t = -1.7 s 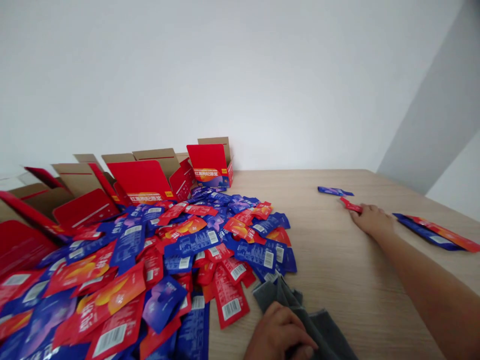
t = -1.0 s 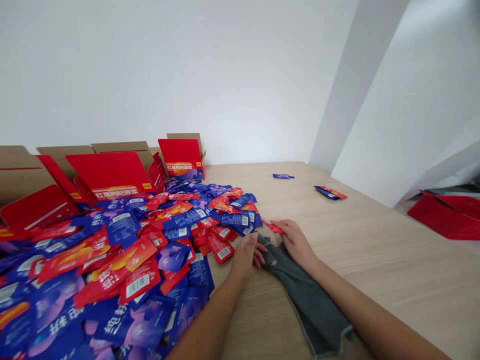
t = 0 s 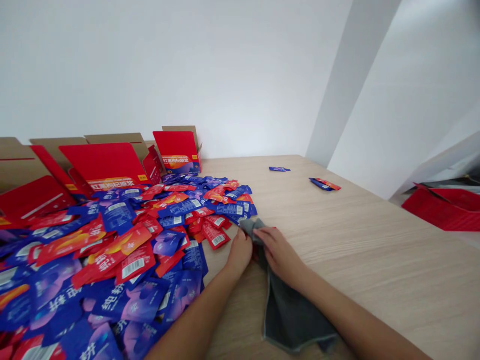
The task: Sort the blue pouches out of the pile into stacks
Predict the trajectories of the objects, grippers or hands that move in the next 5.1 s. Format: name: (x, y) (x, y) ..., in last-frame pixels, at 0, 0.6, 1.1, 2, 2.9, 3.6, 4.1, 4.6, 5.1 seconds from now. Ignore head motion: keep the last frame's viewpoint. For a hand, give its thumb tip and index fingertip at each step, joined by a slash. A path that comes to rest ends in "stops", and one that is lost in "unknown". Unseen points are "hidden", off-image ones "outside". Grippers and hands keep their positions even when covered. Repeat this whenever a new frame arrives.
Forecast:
gray cleaning cloth: (287, 300) (286, 285) (299, 261) (293, 281) (281, 281) (243, 250) (254, 252) (266, 255) (299, 331)
red pouch: (254, 231) (258, 239) (261, 233) (260, 237) hidden hidden hidden hidden hidden
blue pouch: (279, 169) (279, 169) (279, 169) (279, 169) (279, 169) (279, 169) (279, 168) (280, 186) (260, 234)
left hand: (249, 232)/(253, 231) (250, 234)/(255, 233) (246, 237)/(255, 233) (251, 244)/(259, 247) (248, 220)/(243, 210) (266, 252)/(266, 245) unknown
right hand: (273, 243)/(259, 228) (274, 243)/(264, 229) (302, 222)/(291, 207) (280, 238)/(265, 230) (262, 245)/(251, 239) (271, 183)/(272, 180) (269, 173)/(270, 172) (279, 195)/(276, 193) (256, 283)/(246, 260)

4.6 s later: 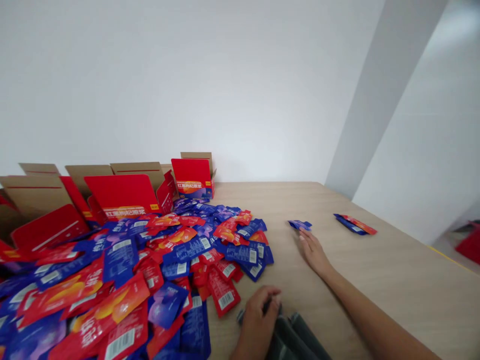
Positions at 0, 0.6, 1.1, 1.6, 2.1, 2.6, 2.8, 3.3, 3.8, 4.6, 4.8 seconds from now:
gray cleaning cloth: (289, 337) outside outside outside (320, 329) (316, 358) outside (325, 358) outside (292, 308) (300, 316)
blue pouch: (301, 225) (278, 299) (271, 296) (282, 297) (278, 289) (279, 310) (271, 317) (227, 238) hidden hidden hidden
red pouch: (360, 224) (360, 224) (360, 224) (360, 224) (360, 224) (360, 224) (360, 224) (360, 224) (360, 224) (358, 221) (340, 225)
blue pouch: (350, 225) (350, 225) (350, 225) (350, 225) (350, 225) (350, 225) (350, 225) (350, 225) (350, 225) (340, 218) (329, 223)
left hand: (278, 298)/(281, 293) (270, 289)/(263, 276) (268, 300)/(267, 287) (269, 292)/(270, 285) (267, 298)/(275, 288) (261, 305)/(272, 309) (257, 306)/(269, 308) (219, 251)/(212, 254) (299, 332)/(296, 310) (290, 333)/(291, 309) (295, 325)/(293, 308)
right hand: (300, 237)/(295, 232) outside/(261, 345) (308, 300)/(289, 277) (286, 325)/(262, 290) (315, 282)/(301, 261) (298, 305)/(278, 285) (294, 311)/(272, 290) (300, 300)/(281, 287) (306, 260)/(305, 249) (334, 217)/(345, 217) (334, 226)/(333, 221)

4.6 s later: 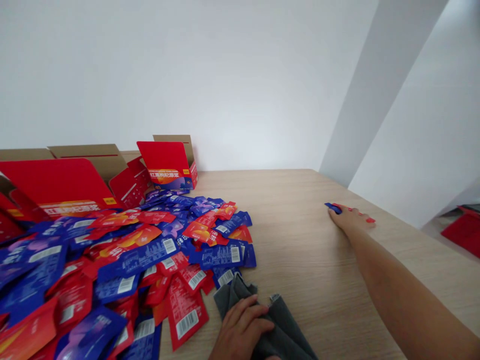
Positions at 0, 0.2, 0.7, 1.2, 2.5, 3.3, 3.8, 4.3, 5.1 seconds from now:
gray cleaning cloth: (276, 325) (284, 340) outside outside outside outside outside outside outside
red pouch: (356, 212) (338, 218) (303, 282) outside outside outside outside outside outside
blue pouch: (337, 209) (324, 216) (306, 290) outside outside stops
left hand: outside/(274, 328) (276, 355)/(276, 328) (248, 311)/(256, 312) (238, 324)/(237, 287) (240, 319)/(237, 343) (243, 326)/(237, 348) (241, 328)/(239, 343) (239, 318)/(238, 339) (236, 320)/(243, 330)
right hand: (329, 208)/(341, 207) (330, 219)/(328, 212) (315, 277)/(303, 257) outside/(251, 302) (285, 328)/(258, 300) (305, 319)/(280, 290) (284, 344)/(251, 320) (301, 319)/(279, 294) (303, 307)/(284, 293)

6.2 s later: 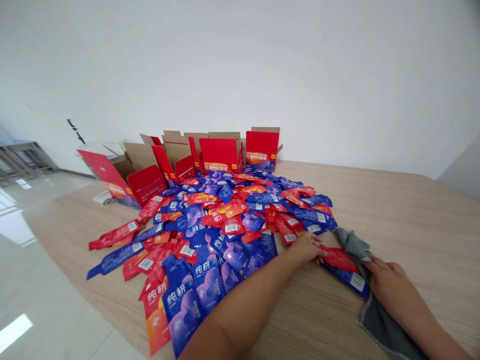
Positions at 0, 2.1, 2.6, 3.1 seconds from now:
gray cleaning cloth: (377, 305) hidden (382, 278) (390, 299)
red pouch: (337, 259) hidden (343, 254) (343, 241)

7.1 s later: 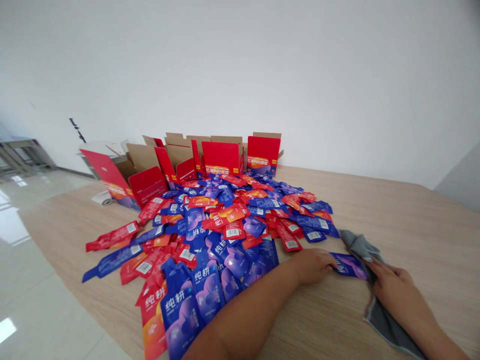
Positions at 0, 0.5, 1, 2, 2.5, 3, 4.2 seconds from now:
gray cleaning cloth: (383, 302) (360, 304) (359, 312) (366, 299) (373, 305) (375, 297) (396, 303)
blue pouch: (346, 265) (332, 267) (331, 266) (332, 262) (339, 261) (341, 262) (339, 254)
left hand: (330, 268)/(340, 267) (326, 251)/(327, 255) (322, 251)/(325, 260) (320, 249)/(324, 262) (322, 261)/(334, 265) (318, 261)/(332, 267) (311, 247)/(327, 234)
right hand: (375, 273)/(357, 260) (362, 272)/(344, 255) (361, 277)/(338, 260) (366, 275)/(343, 260) (377, 273)/(356, 254) (381, 274)/(357, 259) (401, 273)/(381, 257)

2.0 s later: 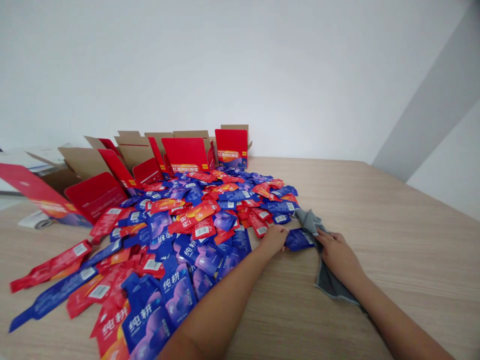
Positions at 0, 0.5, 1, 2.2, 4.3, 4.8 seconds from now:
gray cleaning cloth: (327, 265) (332, 268) (333, 261) (346, 263) (19, 240) (19, 240)
red pouch: (54, 267) (54, 267) (54, 267) (54, 267) (53, 269) (76, 257)
left hand: (288, 231)/(292, 241) (290, 241)/(299, 243) (287, 242)/(299, 245) (280, 231)/(291, 217) (65, 279)/(79, 269) (87, 255)/(95, 248)
right hand: (325, 245)/(308, 236) (331, 242)/(316, 229) (336, 242)/(318, 233) (348, 238)/(334, 227) (301, 248)/(291, 241) (308, 247)/(297, 233)

